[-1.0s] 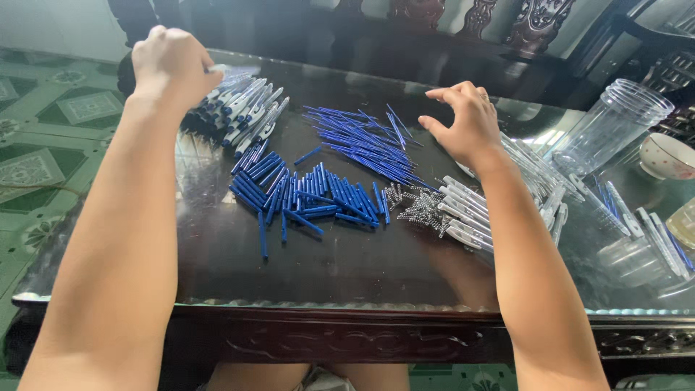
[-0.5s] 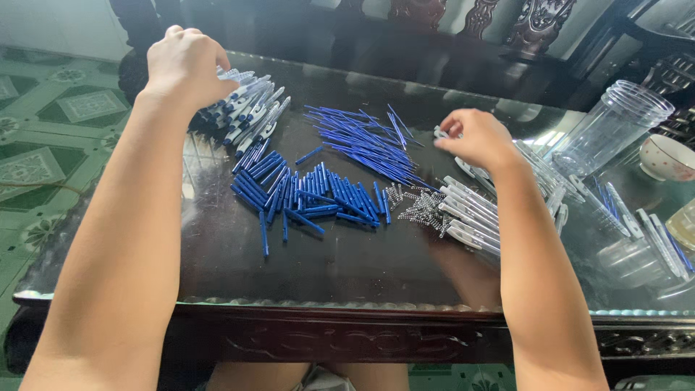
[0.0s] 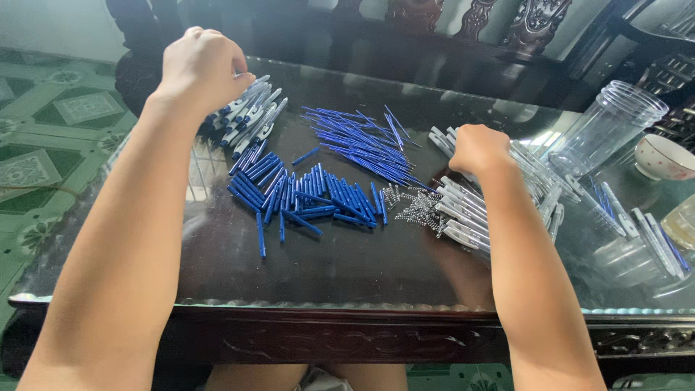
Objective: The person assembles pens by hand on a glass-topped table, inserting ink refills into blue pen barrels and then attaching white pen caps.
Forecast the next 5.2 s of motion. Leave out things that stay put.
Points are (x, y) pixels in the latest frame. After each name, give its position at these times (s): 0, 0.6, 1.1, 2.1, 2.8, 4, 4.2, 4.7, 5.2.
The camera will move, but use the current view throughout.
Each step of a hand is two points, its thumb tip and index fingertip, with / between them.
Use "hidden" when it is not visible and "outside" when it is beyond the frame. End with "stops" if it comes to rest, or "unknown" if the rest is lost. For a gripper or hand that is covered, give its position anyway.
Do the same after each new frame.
white translucent pen body with clip: (443, 142) (439, 143) (435, 147) (390, 119) (388, 130) (391, 138) (395, 137) (403, 144) (401, 144)
left hand: (249, 76)/(242, 77) (321, 148)/(309, 134) (314, 155)/(308, 149) (362, 109)/(370, 107) (370, 121)/(365, 125) (347, 133)/(340, 132) (342, 142)/(330, 135) (309, 164)/(310, 159) (330, 145)/(331, 140)
right hand: (474, 166)/(469, 161) (422, 178)/(433, 171) (426, 158)/(433, 162) (388, 135)/(371, 125) (369, 143)/(354, 112) (376, 147)/(375, 139) (377, 146)/(378, 143) (385, 153)/(381, 152) (381, 156)/(376, 153)

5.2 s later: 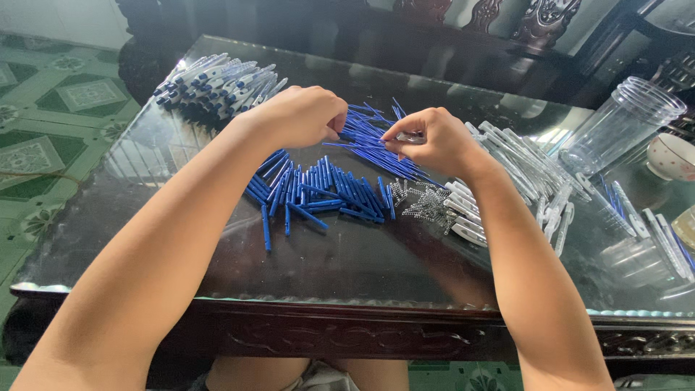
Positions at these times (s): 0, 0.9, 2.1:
white translucent pen body with clip: (408, 137) (428, 119) (395, 114)
blue pen barrel: (320, 141) (339, 114) (369, 99)
left hand: (335, 136)/(336, 131) (325, 123)/(349, 118) (366, 113)/(369, 101)
right hand: (387, 149)/(382, 146) (408, 126)/(408, 133) (383, 125)/(380, 100)

